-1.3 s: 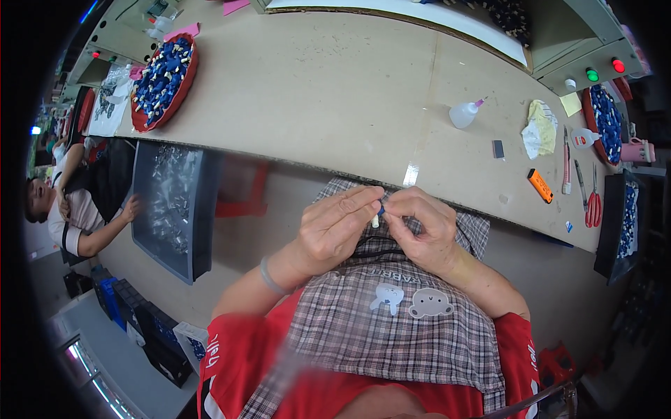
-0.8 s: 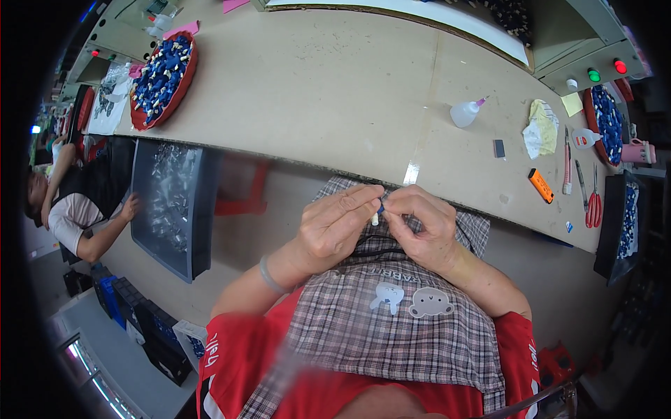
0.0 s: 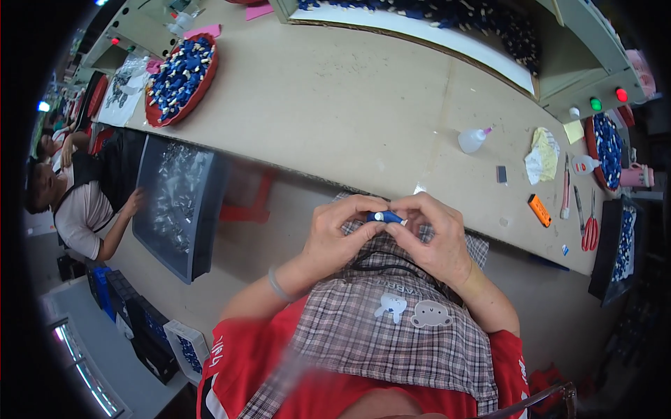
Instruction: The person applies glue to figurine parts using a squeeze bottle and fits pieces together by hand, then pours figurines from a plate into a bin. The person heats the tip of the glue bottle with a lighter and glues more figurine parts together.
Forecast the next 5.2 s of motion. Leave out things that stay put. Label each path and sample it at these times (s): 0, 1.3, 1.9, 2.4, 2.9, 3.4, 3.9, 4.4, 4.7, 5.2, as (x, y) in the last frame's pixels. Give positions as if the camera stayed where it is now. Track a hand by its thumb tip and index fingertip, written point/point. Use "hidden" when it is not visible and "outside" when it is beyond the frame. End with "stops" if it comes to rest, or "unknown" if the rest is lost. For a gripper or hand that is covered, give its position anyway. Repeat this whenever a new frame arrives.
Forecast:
blue and white figurine: (389, 217) (389, 215) (331, 164) (158, 107) hidden hidden hidden hidden hidden hidden
red scalloped plate: (182, 81) (182, 81) (182, 81) (182, 81) (181, 79) (196, 78) (198, 86) (332, 125) (515, 204) (648, 280)
left hand: (378, 221)/(384, 208) (382, 218)/(388, 202) (330, 168)/(331, 149) (164, 102)/(156, 93) (181, 94)/(176, 84) (172, 116)/(163, 119) (176, 130)/(167, 114) (213, 157)/(219, 102) (441, 163)/(456, 90) (527, 248)/(530, 218)
right hand: (398, 222)/(400, 207) (398, 219)/(400, 209) (404, 192)/(403, 173) (419, 167)/(413, 163) (419, 167)/(414, 165) (417, 168)/(413, 166) (413, 167)/(408, 165) (489, 168)/(426, 130) (558, 278)/(545, 238) (641, 321)/(640, 310)

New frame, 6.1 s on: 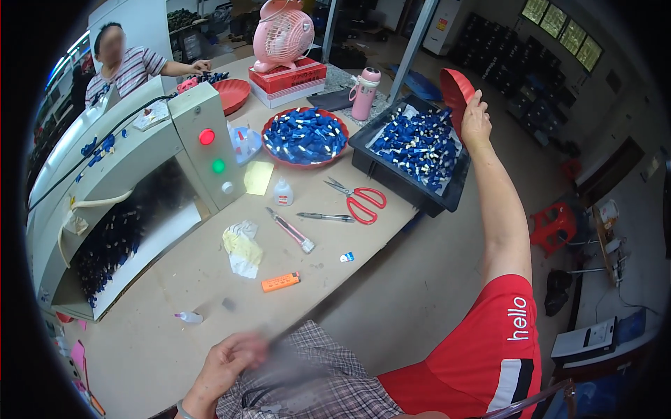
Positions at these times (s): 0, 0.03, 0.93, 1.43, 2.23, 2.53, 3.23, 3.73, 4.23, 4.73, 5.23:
red scalloped plate: (457, 102) (457, 102) (421, 137) (425, 128) (133, 371) (128, 364) stops
glue squeeze bottle with pink nozzle: (191, 317) (191, 317) (191, 317) (191, 317) (191, 317) (191, 317) (191, 317) (195, 312) (208, 298) (206, 295) (207, 290)
left hand: (251, 352)/(253, 337) (254, 352)/(257, 337) (276, 362)/(282, 348) (269, 373)/(274, 350) (143, 400)/(145, 388) (159, 415)/(140, 408) unknown
right hand: (472, 113)/(483, 95) (473, 112)/(483, 93) (462, 160)/(452, 126) (470, 190)/(472, 164) (226, 348)/(222, 344) (255, 317)/(249, 314) (238, 305)/(223, 286) (210, 312)/(200, 299) (218, 303)/(209, 288) (215, 303)/(205, 284) (218, 290)/(214, 272)

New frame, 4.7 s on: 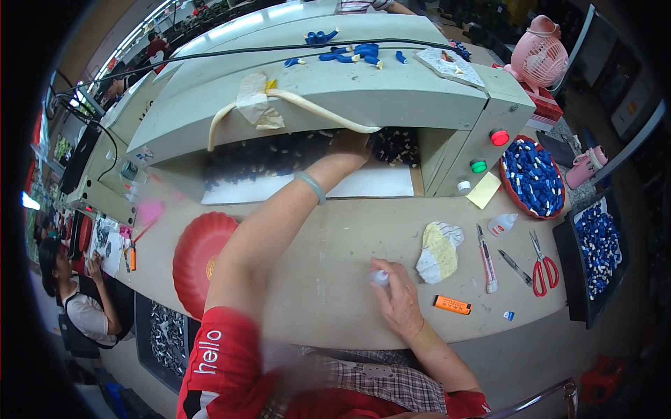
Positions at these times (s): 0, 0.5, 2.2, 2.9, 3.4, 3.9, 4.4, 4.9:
glue squeeze bottle with pink nozzle: (380, 278) (394, 278) (348, 337) stops
blue figurine body with white peg: hidden (334, 280) hidden (325, 335) stops
left hand: (367, 144)/(369, 124) (334, 286)/(337, 268) unknown
right hand: (373, 283)/(378, 261) (392, 279)/(397, 257) (368, 335)/(372, 304) (368, 337)/(376, 310) (369, 338)/(377, 311) (368, 337)/(375, 311) stops

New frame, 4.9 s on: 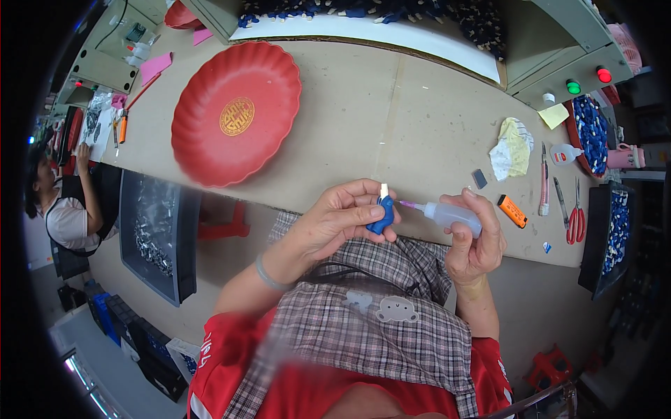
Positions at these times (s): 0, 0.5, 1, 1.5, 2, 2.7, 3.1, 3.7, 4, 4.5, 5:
glue squeeze bottle with pink nozzle: (451, 216) (446, 216) (450, 216) (453, 219) (449, 219) (451, 217) (452, 215) (457, 204) (466, 155) (492, 52) hidden
blue figurine body with white peg: (384, 211) (382, 206) (383, 214) (384, 213) (384, 212) (384, 212) (384, 212) (384, 199) (374, 192) (382, 184) (380, 186)
right hand: (451, 221)/(466, 191) (445, 222)/(461, 189) (452, 219)/(460, 190) (455, 227)/(463, 196) (451, 224)/(461, 196) (453, 224)/(466, 194) (458, 223)/(467, 190) (454, 208)/(467, 184) (455, 158)/(468, 140) (486, 55)/(488, 43) (486, 34)/(472, 15)

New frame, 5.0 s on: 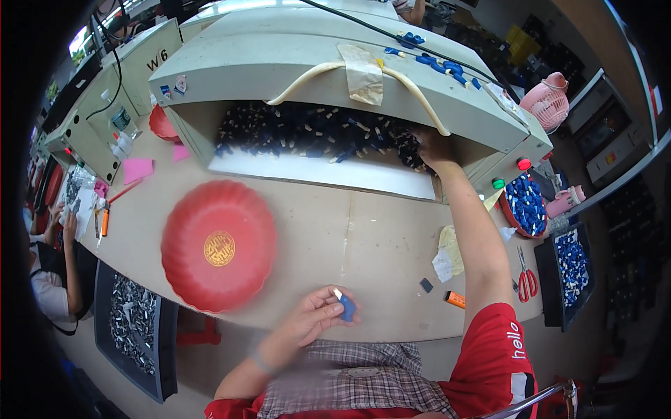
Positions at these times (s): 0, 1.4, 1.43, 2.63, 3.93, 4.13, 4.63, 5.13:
glue squeeze bottle with pink nozzle: hidden (425, 178) (424, 178) (392, 315) (386, 340) stops
blue figurine body with white peg: (346, 306) (350, 304) (350, 304) (351, 312) (357, 326) (356, 325) stops
small blue figurine arm: hidden hidden hidden (365, 309) (363, 324) stops
left hand: (340, 304)/(352, 296) (343, 302)/(355, 293) (343, 302)/(355, 293) (349, 314)/(352, 297) (352, 327)/(358, 314) (350, 327)/(357, 314) (348, 326)/(356, 313) (346, 328)/(353, 318)
right hand: (424, 147)/(412, 130) (421, 180)/(425, 172) (421, 181)/(425, 173) (369, 312)/(368, 304) (364, 326)/(367, 323) (363, 326)/(366, 322) (362, 325)/(366, 321) (359, 330)/(364, 323)

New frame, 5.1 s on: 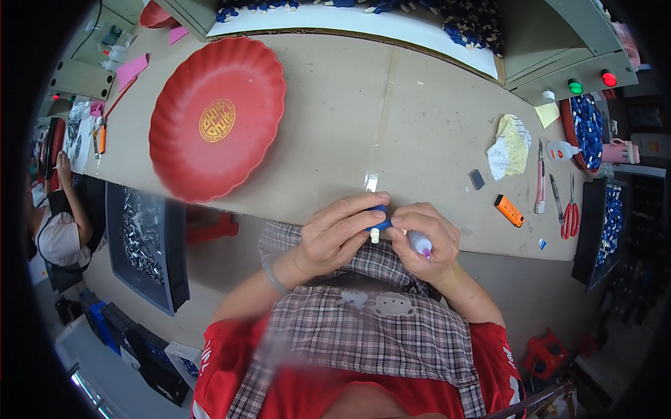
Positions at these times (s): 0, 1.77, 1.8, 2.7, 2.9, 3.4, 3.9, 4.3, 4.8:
glue squeeze bottle with pink nozzle: (420, 243) (440, 199) (442, 200) (459, 196) (450, 207) (446, 211) stops
blue figurine body with white peg: (377, 221) (352, 202) (353, 202) (373, 200) (373, 203) (377, 208) stops
small blue figurine arm: (389, 223) (370, 189) (371, 190) hidden hidden hidden hidden hidden hidden
left hand: (371, 222)/(381, 210) (332, 197)/(366, 175) (333, 198)/(366, 176) (367, 204)/(381, 180) (369, 205)/(383, 183) (370, 206)/(387, 187) stops
right hand: (387, 227)/(396, 219) (438, 188)/(432, 159) (440, 188)/(435, 162) (466, 194)/(470, 167) (465, 212)/(467, 177) (459, 219)/(460, 184) unknown

